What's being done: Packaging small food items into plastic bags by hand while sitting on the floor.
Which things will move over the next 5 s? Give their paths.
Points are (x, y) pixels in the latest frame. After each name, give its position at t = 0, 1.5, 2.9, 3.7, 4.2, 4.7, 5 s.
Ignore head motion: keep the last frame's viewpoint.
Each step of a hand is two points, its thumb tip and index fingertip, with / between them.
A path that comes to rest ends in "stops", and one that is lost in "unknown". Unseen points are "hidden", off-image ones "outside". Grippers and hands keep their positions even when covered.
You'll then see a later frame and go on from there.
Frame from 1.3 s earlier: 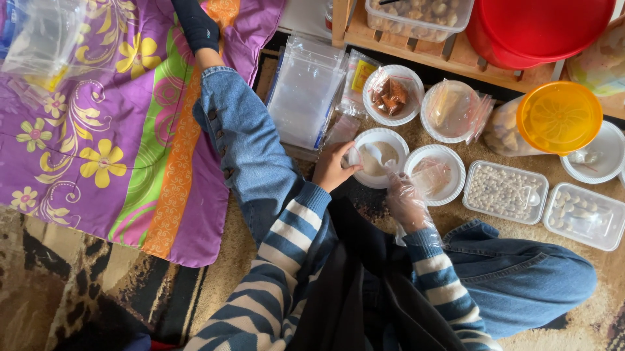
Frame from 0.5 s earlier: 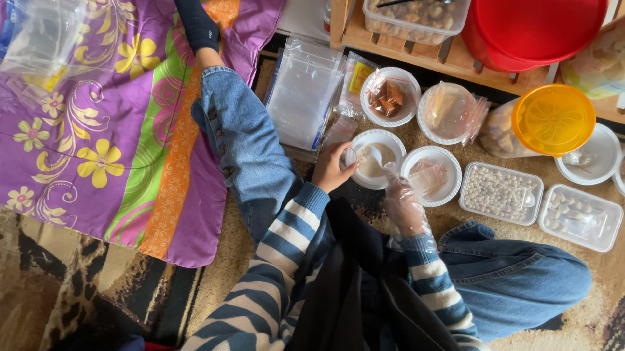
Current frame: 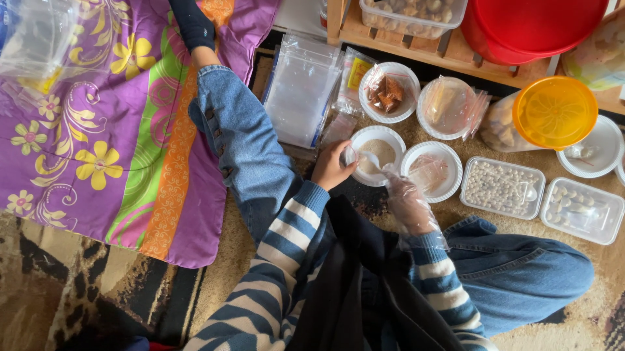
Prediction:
white plastic spoon: (377, 165) (373, 167) (385, 165) (376, 163) (403, 156) (383, 158) (368, 170)
small clear zip bag: (351, 155) (349, 154) (354, 154) (366, 157) (349, 146) stops
left hand: (357, 164)/(351, 142) (356, 161)/(347, 141) (358, 162)/(360, 140) (372, 167)/(371, 142) (360, 150)/(349, 129) stops
right hand: (389, 184)/(381, 168) (378, 190)/(378, 174) (396, 187)/(396, 171) (383, 175)/(382, 176) (422, 167)/(416, 166) (390, 179)/(389, 170) (374, 190)/(376, 186)

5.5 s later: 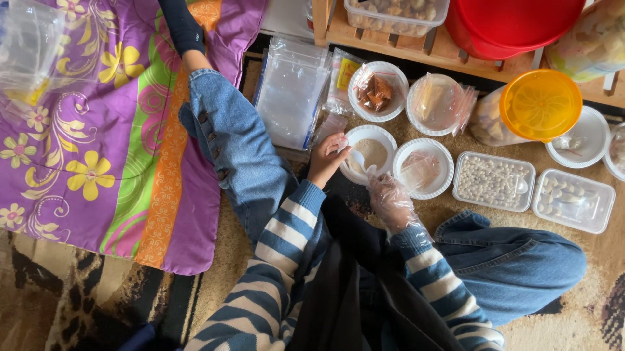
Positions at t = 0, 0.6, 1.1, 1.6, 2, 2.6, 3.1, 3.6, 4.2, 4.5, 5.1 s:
white plastic spoon: (363, 167) (370, 163) (370, 166) (375, 163) (365, 170) (384, 164) (375, 168) (357, 170) (356, 168) (360, 168) (386, 160)
small clear zip bag: (342, 144) (342, 144) (342, 144) (340, 145) (340, 145) (340, 144) (340, 144) (341, 144) (340, 145) (340, 146) (352, 156)
left hand: (352, 148)/(343, 132) (352, 148)/(343, 132) (351, 149)/(343, 132) (350, 148)/(342, 132) (349, 148)/(341, 132) (349, 148)/(342, 132) (350, 147)/(341, 132) (349, 147)/(341, 132) (348, 147)/(339, 133) (348, 148)/(340, 133) (362, 163)/(358, 141)
right hand: (373, 189)/(372, 180) (377, 181)/(382, 176) (380, 187)/(377, 174) (378, 186)/(376, 176) (371, 190)/(370, 175) (381, 191)/(384, 176) (374, 187)/(378, 171) (360, 189)/(361, 179) (357, 192)/(358, 177) (358, 186)/(361, 171) (392, 181)/(393, 168)

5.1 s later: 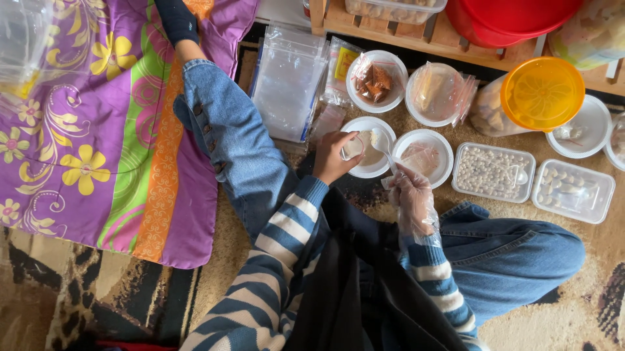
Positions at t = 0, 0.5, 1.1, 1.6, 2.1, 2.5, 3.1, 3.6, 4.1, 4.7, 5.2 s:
white plastic spoon: (387, 152) (379, 158) (373, 159) (396, 148) (389, 156) (367, 160) hidden hidden (383, 172) stops
small clear zip bag: (352, 148) (354, 148) (357, 148) (339, 131) (337, 133) (336, 131) (372, 156) (394, 159) (414, 156) (436, 149) (438, 154)
left hand: (362, 155)/(358, 132) (364, 157)/(362, 132) (366, 156)/(362, 130) (350, 140)/(341, 117) (335, 135)/(335, 114) (334, 133)/(332, 113) (371, 170)/(375, 134) (394, 179)/(401, 139) (423, 173)/(428, 134) (432, 155)/(430, 140) (432, 157)/(429, 145)
right hand: (393, 173)/(394, 159) (386, 175)/(387, 163) (380, 185)/(381, 170) (406, 173)/(406, 162) (394, 173)/(396, 163) (372, 175)/(373, 163) (395, 159)/(381, 155) (405, 151)/(399, 150) (426, 152)/(420, 145) (441, 160)/(440, 156) (444, 165)/(443, 160)

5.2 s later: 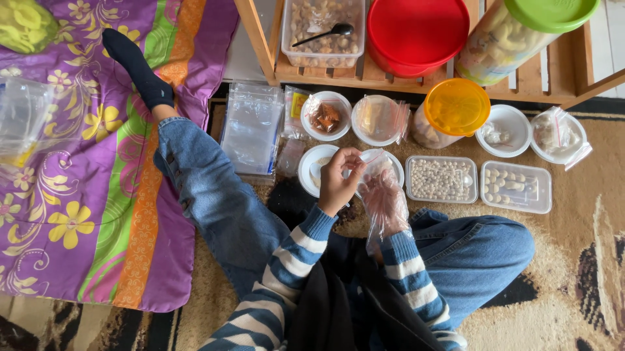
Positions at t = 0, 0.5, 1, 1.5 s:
left hand: (364, 164)/(360, 154) (368, 168)/(368, 159) stops

